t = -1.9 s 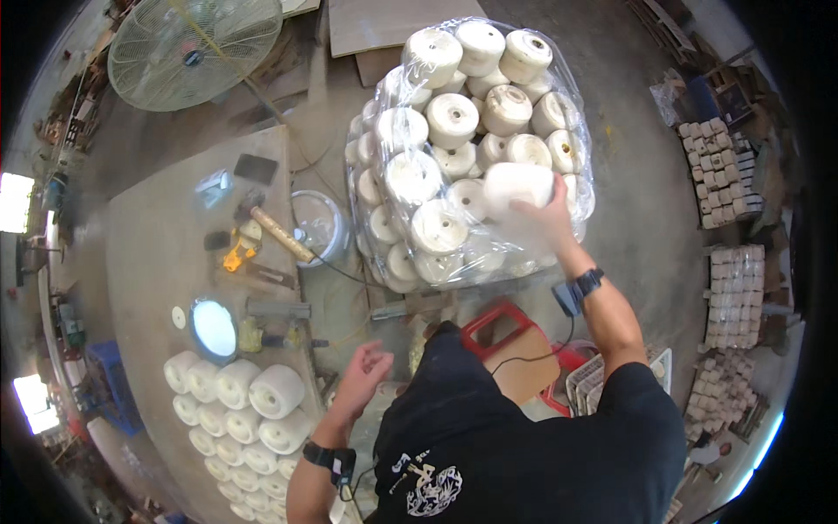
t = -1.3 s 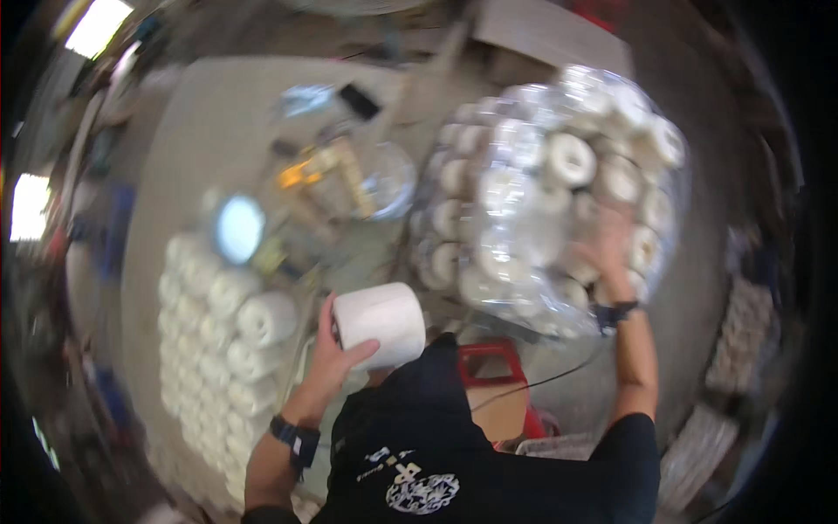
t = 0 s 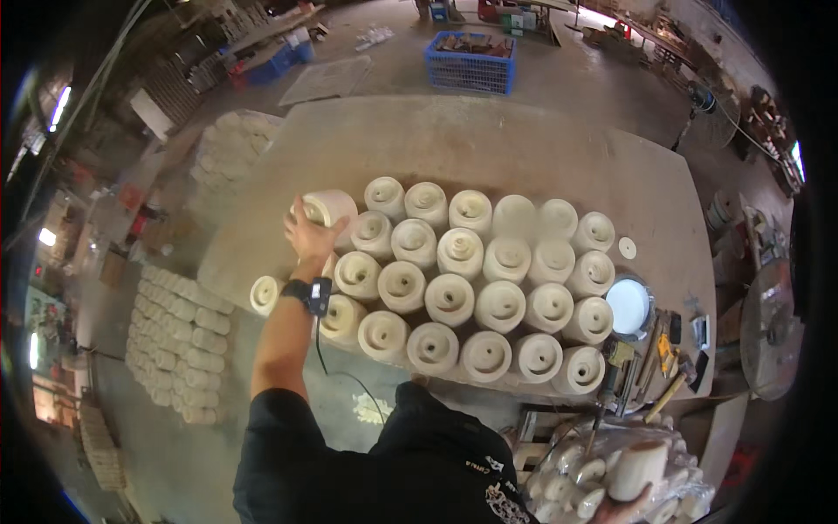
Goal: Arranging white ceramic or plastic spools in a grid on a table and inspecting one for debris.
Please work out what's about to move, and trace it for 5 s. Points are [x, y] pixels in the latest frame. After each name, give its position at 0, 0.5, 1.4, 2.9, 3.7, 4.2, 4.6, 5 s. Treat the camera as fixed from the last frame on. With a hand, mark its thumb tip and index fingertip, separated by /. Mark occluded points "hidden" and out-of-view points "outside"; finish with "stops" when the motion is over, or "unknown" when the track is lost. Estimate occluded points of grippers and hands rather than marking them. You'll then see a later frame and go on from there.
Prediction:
white spool: [329, 210] [347, 184] [345, 194] stops
white spool: [639, 469] [528, 421] [402, 287] hidden hidden hidden hidden hidden
white spool: [624, 509] [624, 509] [624, 509] [624, 509] [624, 509] [624, 509] [622, 507] outside
left hand: [346, 221]/[296, 197] [368, 201]/[343, 169] [459, 367]/[476, 289] [317, 249]/[316, 234] [487, 398]/[485, 391] [533, 433]/[534, 419] [532, 447]/[530, 435] [543, 454]/[553, 432]
right hand: [650, 484]/[642, 469] [588, 467]/[588, 455] [523, 328]/[517, 326] [499, 399]/[505, 402] outside [595, 513]/[616, 506] [588, 506]/[615, 502] outside

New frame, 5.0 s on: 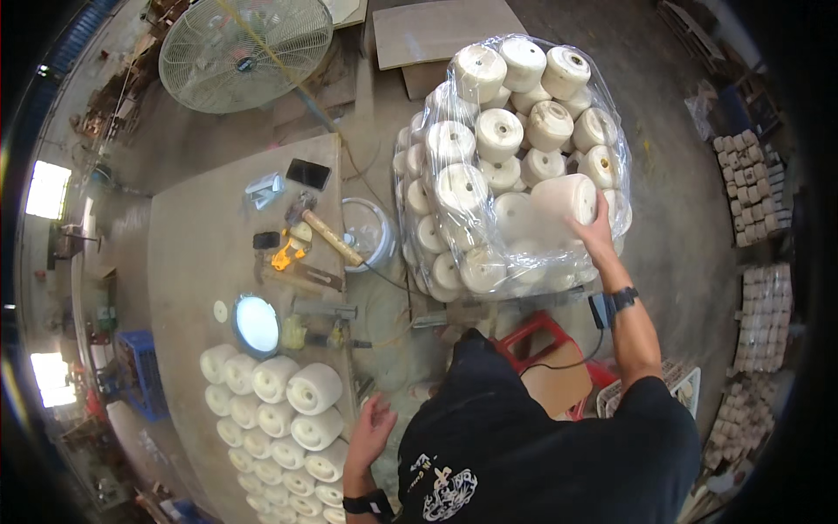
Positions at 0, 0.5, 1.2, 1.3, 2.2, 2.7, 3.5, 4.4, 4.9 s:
white spool: [564, 202] [405, 358] [389, 470] [397, 470] [372, 467] outside outside outside outside
white spool: hidden hidden hidden hidden hidden [364, 378] [356, 476] [337, 517] outside
left hand: [394, 417]/[379, 396] [404, 407]/[382, 364] [392, 468]/[385, 477] [399, 467]/[396, 479] [391, 460]/[363, 470] [364, 520]/outside outside outside/[302, 522] outside
right hand: [565, 218]/[597, 190] [435, 371]/[418, 316] [472, 179]/[469, 148] [477, 168]/[473, 142] [492, 152]/[496, 124] [358, 375]/[358, 359] [351, 484]/[353, 459] outside/[333, 503] [348, 511]/[349, 488]

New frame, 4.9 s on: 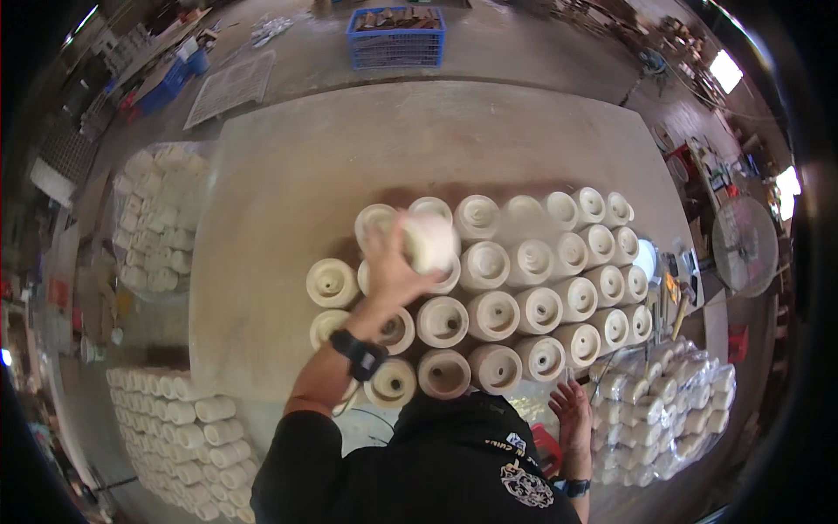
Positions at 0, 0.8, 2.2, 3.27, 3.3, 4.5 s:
white spool: [427, 244] [325, 231] hidden hidden hidden hidden
left hand: [436, 274]/[400, 214] [326, 245]/[313, 217] [574, 429]/[571, 422] [624, 386]/[619, 380] [622, 383]/[616, 378] [611, 402]/[601, 397]
right hand: [581, 393]/[572, 378] [557, 426]/[547, 422] [557, 456]/[551, 453] [649, 433]/[650, 437] [653, 430]/[655, 434] [651, 409]/[663, 420]

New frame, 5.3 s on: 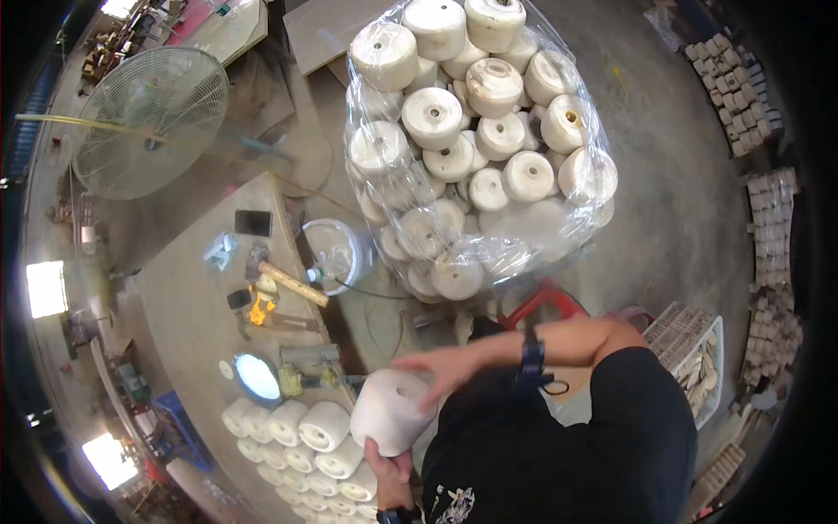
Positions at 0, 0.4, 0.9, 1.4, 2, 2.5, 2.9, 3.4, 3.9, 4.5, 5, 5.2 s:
white spool: [393, 410] [397, 456] [430, 458] [461, 457] [500, 511] outside outside outside outside outside outside outside
white spool: [528, 176] [520, 171] [521, 164] [416, 330] [443, 511] outside outside outside outside outside outside outside
left hand: [371, 436]/[378, 414] [394, 466]/[377, 464] [427, 460]/[414, 472] [463, 457]/[455, 468] [505, 499]/[507, 513] outside outside outside outside outside outside outside
right hand: [424, 397]/[397, 349] [510, 196]/[527, 155] [518, 161]/[546, 137] [422, 308]/[417, 298] [435, 509]/[420, 491] outside/[384, 517] outside/[371, 515] outside/[375, 514] outside outside outside outside

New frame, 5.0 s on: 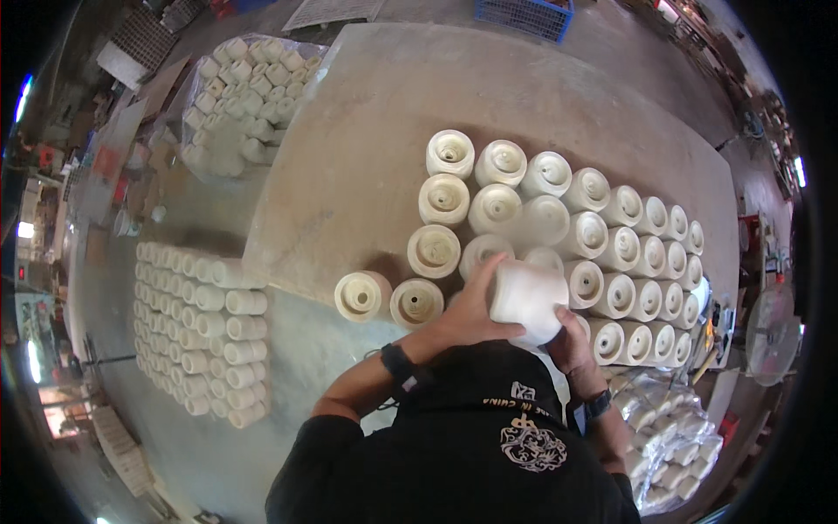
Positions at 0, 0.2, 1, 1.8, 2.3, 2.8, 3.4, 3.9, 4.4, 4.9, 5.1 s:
white spool: [529, 301] [453, 252] [376, 239] [376, 240] [370, 239] [372, 230] hidden hidden hidden hidden hidden
left hand: [518, 331]/[503, 254] [460, 287]/[431, 219] [392, 259]/[364, 213] [375, 284]/[352, 255] [385, 259]/[381, 243] [372, 243]/[372, 223] [558, 401]/[569, 383] [615, 413]/[623, 403] [625, 396]/[628, 385] [584, 398]/[571, 390] [565, 417]/[548, 413]
right hand: [561, 310]/[541, 288] [560, 319]/[551, 290] [567, 345]/[560, 335] [553, 330]/[544, 323] [554, 355]/[547, 348] [552, 381]/[548, 372] [572, 429]/[568, 423] [596, 448]/[592, 447] [639, 463]/[642, 471] [672, 448]/[687, 455] [674, 445]/[688, 449]

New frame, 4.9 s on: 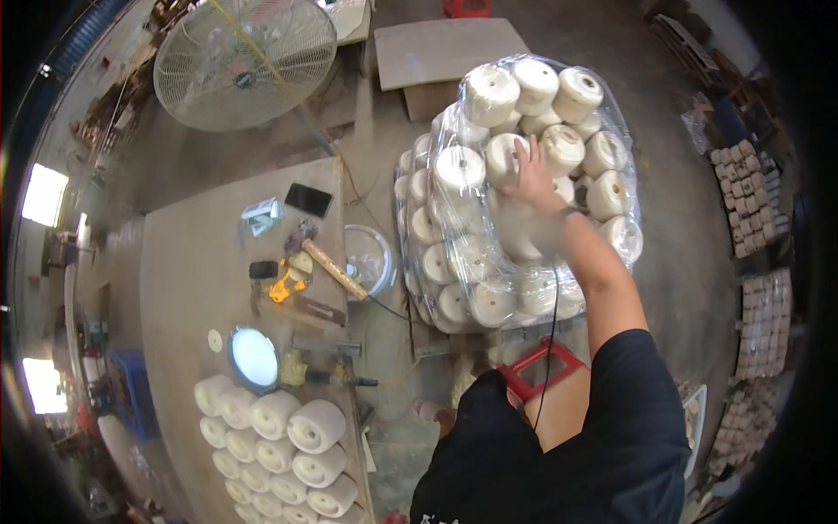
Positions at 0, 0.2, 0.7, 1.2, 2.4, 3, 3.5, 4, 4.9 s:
white spool: [507, 159] [503, 157] [509, 162] [477, 344] [405, 452] [411, 451] [410, 471] outside outside
white spool: [621, 240] [621, 240] [621, 240] [621, 240] [616, 238] [577, 233] [471, 275] outside outside
left hand: [399, 518]/[399, 515] outside [409, 505]/[409, 502] [429, 434]/[401, 414] [394, 457]/[372, 452] [404, 454]/[375, 455] [408, 476]/[386, 475] outside outside
right hand: [507, 192]/[517, 141] [501, 182]/[505, 132] [499, 186]/[508, 140] [488, 352]/[477, 314] [617, 243]/[624, 215] [576, 249]/[595, 213] [533, 248]/[483, 238] [351, 474]/[344, 493] outside

